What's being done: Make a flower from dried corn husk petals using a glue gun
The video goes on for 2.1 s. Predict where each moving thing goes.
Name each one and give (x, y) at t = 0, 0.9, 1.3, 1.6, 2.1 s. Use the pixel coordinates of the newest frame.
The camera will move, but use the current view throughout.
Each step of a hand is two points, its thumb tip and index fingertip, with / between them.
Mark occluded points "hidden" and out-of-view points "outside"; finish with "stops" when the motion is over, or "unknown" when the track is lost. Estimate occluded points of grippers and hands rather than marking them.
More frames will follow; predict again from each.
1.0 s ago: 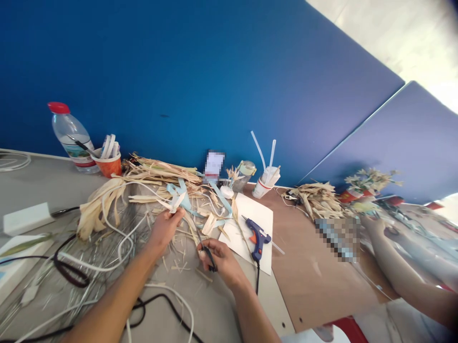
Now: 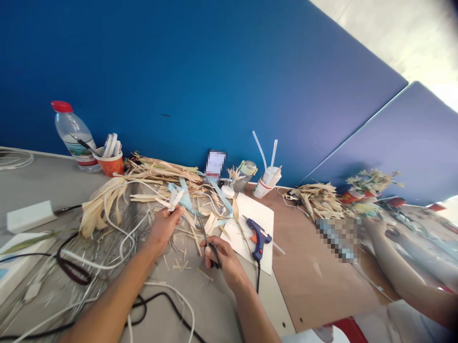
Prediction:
black-handled scissors: (211, 249) (208, 256) (207, 257) stops
right hand: (203, 249)/(201, 248) (201, 257)/(199, 257) (200, 259)/(198, 257) (199, 259)/(198, 257) (198, 264)/(198, 260)

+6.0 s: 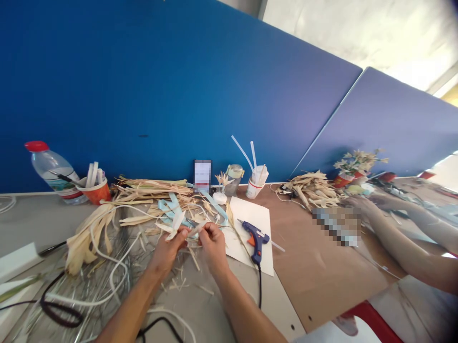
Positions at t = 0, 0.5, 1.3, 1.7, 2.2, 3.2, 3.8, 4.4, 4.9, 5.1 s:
corn husk flower: (175, 228) (174, 231) (177, 233) (178, 236) (180, 235) (165, 224) (176, 227) stops
single corn husk petal: (195, 231) (191, 237) (192, 238) (190, 242) (189, 242) (203, 228) (188, 245) (190, 241) stops
left hand: (188, 230)/(188, 231) (189, 236)/(189, 237) (190, 235)/(188, 240) (192, 240)/(189, 244) (190, 239)/(190, 245) (179, 230)/(177, 231) (190, 235)/(187, 240) stops
right hand: (199, 229)/(199, 235) (195, 239)/(194, 245) (199, 239)/(197, 245) (196, 241)/(195, 249) (196, 241)/(194, 249) (206, 226)/(205, 233) (191, 240)/(191, 246) (195, 240)/(193, 243) (199, 239)/(197, 241) (198, 236)/(196, 239)

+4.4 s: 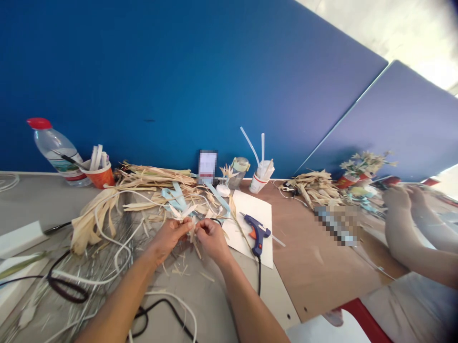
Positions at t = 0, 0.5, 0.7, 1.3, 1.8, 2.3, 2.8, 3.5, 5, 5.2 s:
corn husk flower: (181, 215) (182, 219) (181, 217) (183, 219) (180, 216) (181, 218) (183, 219) (172, 211) (195, 232) (198, 225)
single corn husk petal: (193, 230) (197, 227) (196, 227) (195, 228) (195, 228) (194, 228) (196, 227) (214, 208) (205, 218) (209, 215)
left hand: (194, 224)/(192, 229) (195, 226)/(191, 229) (193, 225)/(190, 227) (195, 226)/(190, 232) (193, 225)/(191, 226) (195, 225)/(192, 229) (196, 225)/(195, 227) (187, 217)/(183, 222) (200, 233)/(207, 230) (202, 230)/(206, 222)
right hand: (198, 229)/(196, 232) (202, 229)/(200, 230) (201, 226)/(200, 228) (200, 231)/(198, 233) (200, 228)/(196, 227) (198, 229)/(195, 232) (199, 228)/(199, 232) (217, 217)/(215, 225) (203, 222)/(201, 226) (208, 216)/(205, 220)

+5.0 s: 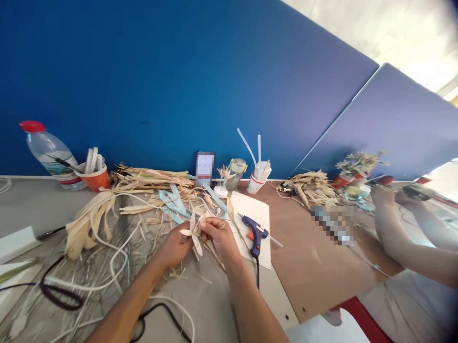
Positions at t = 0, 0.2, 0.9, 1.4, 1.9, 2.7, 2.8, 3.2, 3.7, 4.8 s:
corn husk flower: (192, 234) (195, 227) (192, 225) (194, 229) (192, 228) (186, 226) (185, 225) (188, 227) (192, 230) (193, 232)
single corn husk petal: (203, 220) (207, 217) (208, 214) (213, 215) (209, 217) (211, 218) (213, 216) (213, 215) (210, 218) (206, 221)
left hand: (198, 236)/(205, 232) (199, 232)/(203, 224) (194, 228)/(195, 233) (193, 229)/(198, 225) (193, 228)/(194, 226) (191, 227)/(190, 223) (189, 226)/(186, 223) (192, 231)/(192, 228) (194, 233)/(195, 232) (194, 230)/(197, 226)
right hand: (201, 224)/(199, 228) (206, 218)/(203, 222) (212, 215)/(211, 220) (207, 218)/(207, 222) (205, 219)/(205, 223) (205, 220)/(204, 224) (205, 220)/(204, 223) (206, 219)/(206, 223) (203, 223)/(202, 225) (200, 224)/(200, 226)

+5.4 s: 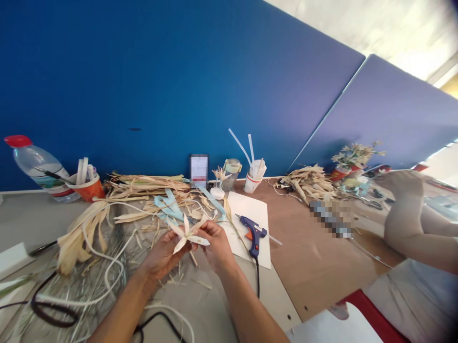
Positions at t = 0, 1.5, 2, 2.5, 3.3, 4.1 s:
corn husk flower: (186, 237) (176, 230) (173, 229) (173, 232) (173, 231) hidden
single corn husk petal: (198, 225) (184, 221) (182, 220) (182, 221) (181, 221) (187, 217)
left hand: (188, 235)/(192, 237) (177, 234)/(174, 233) (175, 231)/(178, 226) (172, 231)/(175, 230) (176, 232)/(175, 230) unknown
right hand: (193, 228)/(196, 234) (182, 218)/(184, 227) (182, 219)/(180, 226) (183, 219)/(183, 228) (180, 222)/(177, 229) (190, 218)/(186, 227)

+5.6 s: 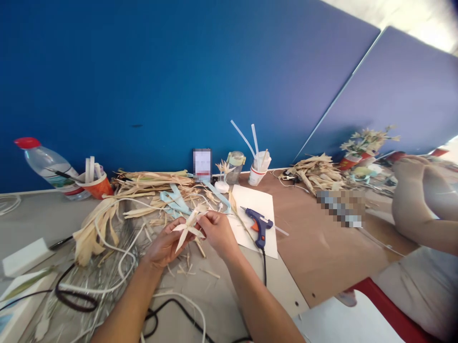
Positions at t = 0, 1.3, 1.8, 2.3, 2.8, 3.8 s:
corn husk flower: (188, 227) (186, 226) (183, 222) (184, 222) (184, 223) (173, 219)
single corn husk petal: (199, 212) (199, 214) (196, 217) (196, 218) (196, 219) (185, 211)
left hand: (185, 229)/(186, 227) (185, 228)/(186, 224) (185, 223)/(184, 221) (185, 223)/(184, 222) (184, 225)/(183, 224) (177, 223)/(173, 223)
right hand: (198, 216)/(197, 228) (198, 218)/(197, 231) (196, 218)/(194, 230) (196, 219)/(193, 230) (196, 218)/(195, 230) (259, 233)/(263, 235)

